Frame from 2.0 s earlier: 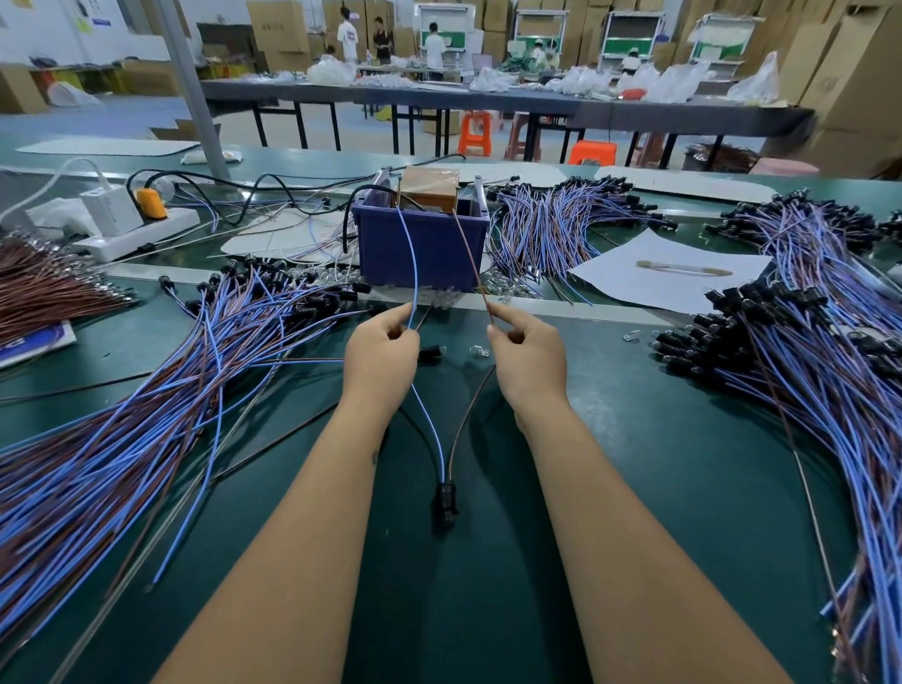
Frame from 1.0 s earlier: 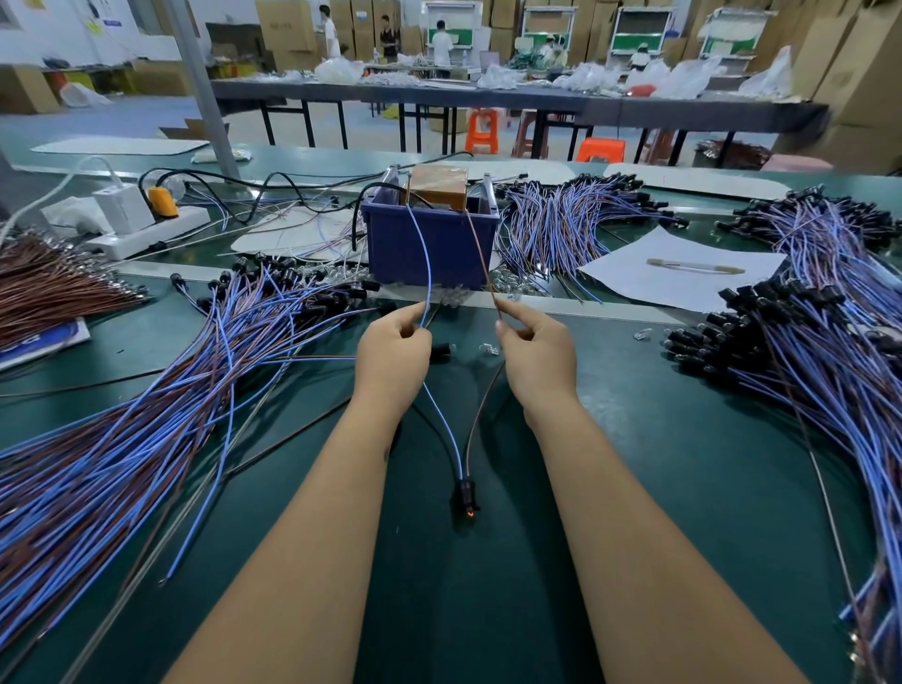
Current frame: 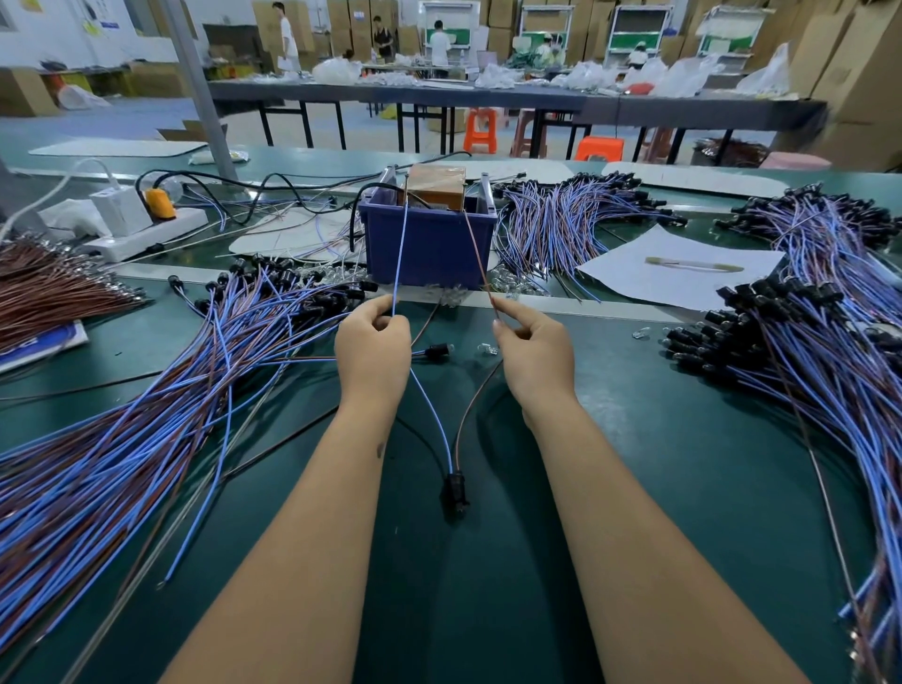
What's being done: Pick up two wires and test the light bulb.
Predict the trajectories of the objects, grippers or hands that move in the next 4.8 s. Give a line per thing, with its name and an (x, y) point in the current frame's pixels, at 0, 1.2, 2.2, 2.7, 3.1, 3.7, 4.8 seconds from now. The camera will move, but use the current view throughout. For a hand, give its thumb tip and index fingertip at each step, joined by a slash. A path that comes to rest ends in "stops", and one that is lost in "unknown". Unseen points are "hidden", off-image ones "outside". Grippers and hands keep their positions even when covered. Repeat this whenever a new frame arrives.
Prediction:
bulb socket with blue and brown wires: (427, 399) (408, 398) (443, 364) (482, 331) (643, 371) (893, 388) hidden
bulb socket with blue and brown wires: (318, 358) (318, 358) (318, 358) (318, 358) (318, 358) (318, 358) (435, 350)
left hand: (392, 322)/(400, 293) (364, 319)/(368, 299) (414, 300)/(418, 307) (426, 306)/(428, 313) (616, 345)/(622, 354) (821, 518)/(861, 512) (376, 318)/(385, 307)
right hand: (498, 319)/(490, 289) (492, 318)/(483, 289) (413, 357)/(413, 303) (546, 301)/(516, 328) (671, 282)/(646, 317) (828, 344)/(848, 331) (476, 350)/(475, 360)

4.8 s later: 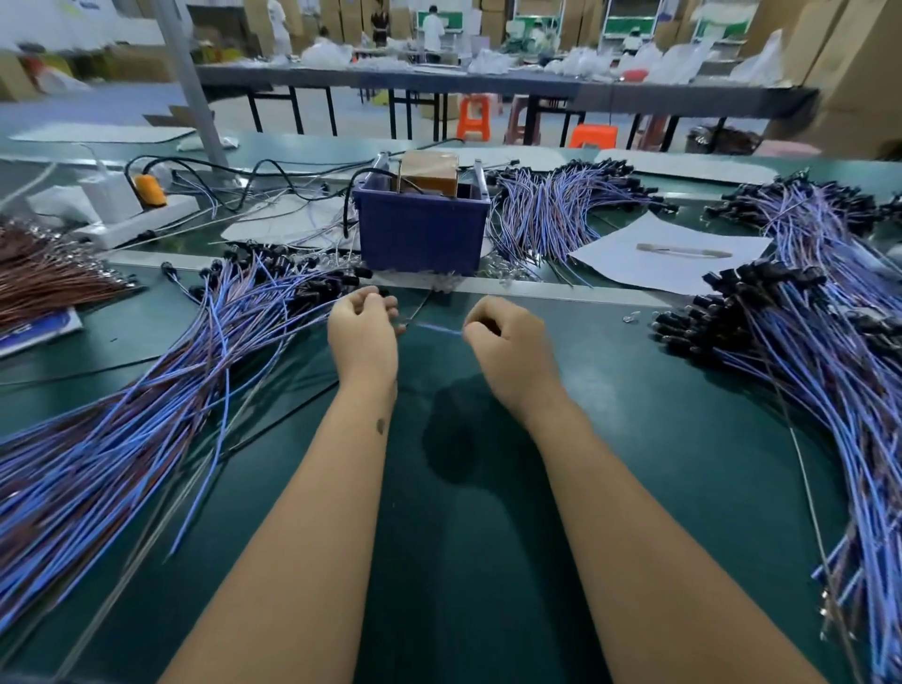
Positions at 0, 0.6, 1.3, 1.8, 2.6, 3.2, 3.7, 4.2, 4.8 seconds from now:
bulb socket with blue and brown wires: (430, 327) (477, 347) (489, 344) (464, 349) (420, 376) (408, 382) (398, 369) (394, 367) (392, 365)
left hand: (371, 303)/(380, 292) (493, 367)/(506, 389) (446, 304)/(456, 305) (452, 309)/(460, 313) (399, 302)/(416, 302) (380, 302)/(394, 301) (380, 297)/(394, 300) stops
right hand: (470, 333)/(468, 343) (474, 310)/(458, 319) (472, 320)/(473, 290) (452, 329)/(446, 334) (482, 312)/(477, 310) (475, 314)/(468, 314) (468, 310)/(461, 309) stops

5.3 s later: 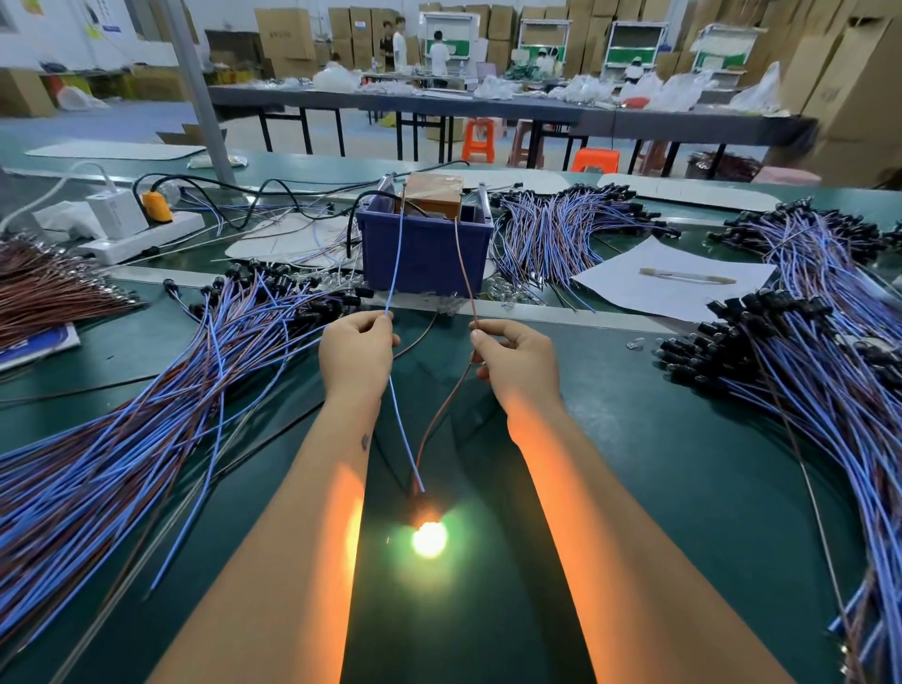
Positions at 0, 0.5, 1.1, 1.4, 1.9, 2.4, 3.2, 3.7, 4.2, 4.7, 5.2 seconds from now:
bulb socket with blue and brown wires: (393, 395) (395, 396) (394, 398) (436, 391) (437, 387) (454, 357) (600, 397) outside hidden hidden hidden
left hand: (385, 314)/(399, 316) (385, 314)/(397, 316) (386, 315)/(400, 317) (442, 332)/(455, 330) (447, 322)/(456, 330) (412, 312)/(415, 317) (590, 432)/(601, 437) (839, 543)/outside (557, 397)/(601, 400) (387, 350)/(402, 336) (381, 349)/(378, 327)
right hand: (476, 332)/(468, 324) (476, 332)/(467, 325) (474, 334)/(466, 325) (462, 338)/(455, 332) (444, 346)/(440, 342) (429, 347)/(421, 323) (611, 325)/(585, 341) (867, 369)/(851, 357) (682, 328)/(667, 290) (462, 354)/(450, 333) (448, 354)/(432, 346)

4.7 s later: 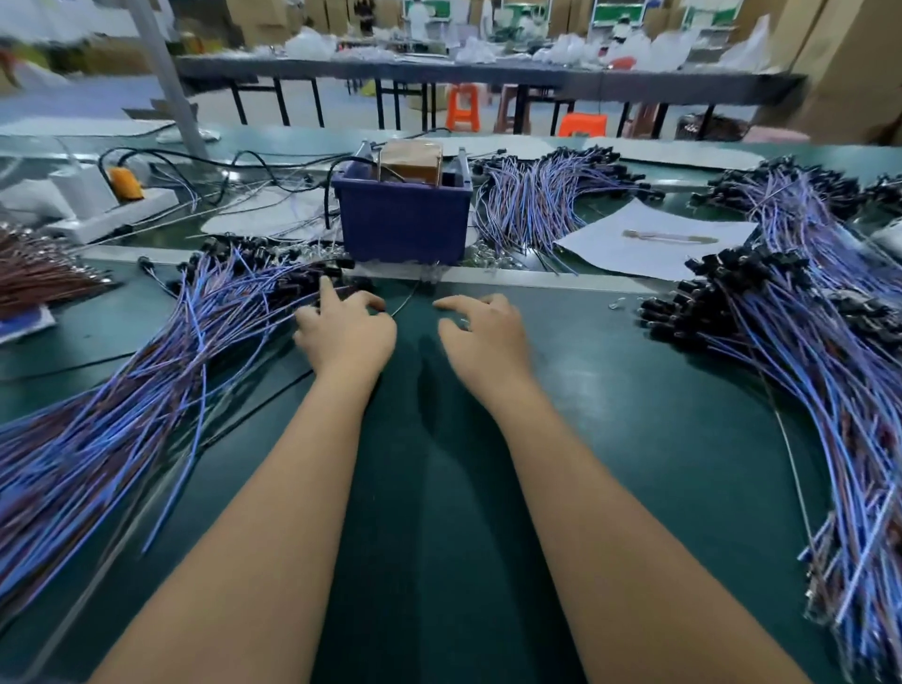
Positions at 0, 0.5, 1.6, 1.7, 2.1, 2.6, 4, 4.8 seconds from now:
bulb socket with blue and brown wires: hidden (336, 333) (474, 291) (463, 298) (448, 330) (427, 344) (413, 347) (427, 326)
left hand: (369, 318)/(385, 305) (363, 318)/(359, 297) (429, 283)/(443, 312) (420, 281)/(437, 296) (445, 299)/(449, 306) (405, 301)/(414, 282) (378, 303)/(376, 285) (413, 287)/(423, 297)
right hand: (445, 320)/(432, 299) (430, 319)/(414, 312) (476, 288)/(467, 282) (464, 297)/(455, 290) (449, 320)/(431, 324) (474, 306)/(465, 312) (501, 314)/(492, 300) (434, 321)/(417, 296)

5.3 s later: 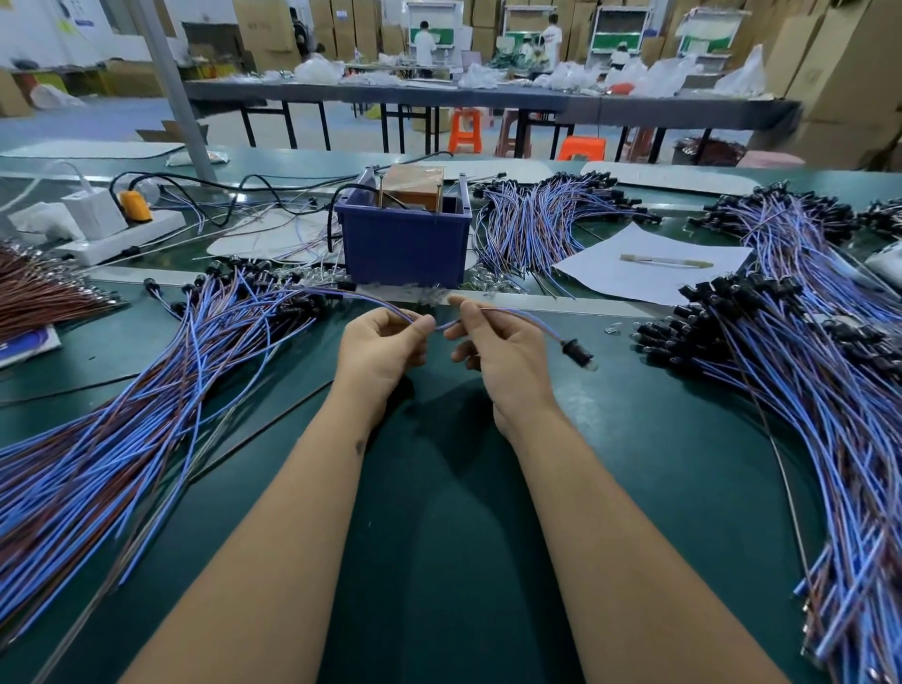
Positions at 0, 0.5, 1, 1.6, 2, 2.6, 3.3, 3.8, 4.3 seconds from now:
bulb socket with blue and brown wires: (440, 326) (525, 360) (833, 376) hidden hidden hidden hidden hidden hidden
bulb socket with blue and brown wires: hidden hidden hidden hidden hidden (306, 325) (423, 340) (486, 351) (443, 359)
left hand: (430, 321)/(425, 328) (520, 374)/(520, 374) (856, 485)/(901, 445) (584, 407)/(612, 404) (365, 347)/(362, 323) (306, 319)/(316, 312) (447, 318)/(436, 363) (427, 314)/(439, 328) (424, 325)/(436, 311)
right hand: (463, 305)/(447, 306) (556, 329)/(541, 345) (803, 318)/(787, 323) (626, 327)/(634, 295) (413, 347)/(415, 321) (413, 349)/(396, 350) (446, 313)/(422, 321) (466, 313)/(457, 294) (427, 340)/(421, 329)

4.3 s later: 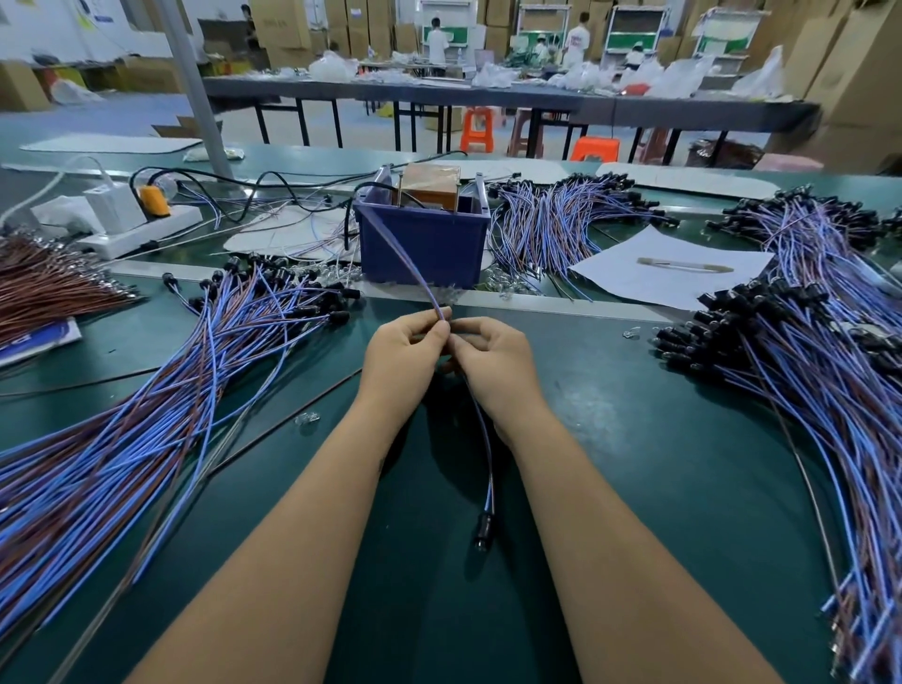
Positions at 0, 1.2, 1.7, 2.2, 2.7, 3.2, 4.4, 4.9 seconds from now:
bulb socket with blue and brown wires: (459, 360) (451, 381) (450, 377) stops
left hand: (442, 325)/(454, 311) (397, 317)/(414, 306) (394, 308)/(406, 291) (382, 300)/(398, 281) (384, 308)/(395, 288) (387, 312)/(399, 295) (389, 314)/(405, 300) (391, 314)/(409, 303)
right hand: (444, 341)/(438, 329) (477, 319)/(469, 324) (489, 313)/(481, 313) (489, 315)/(481, 316) (491, 314)/(482, 312) stops

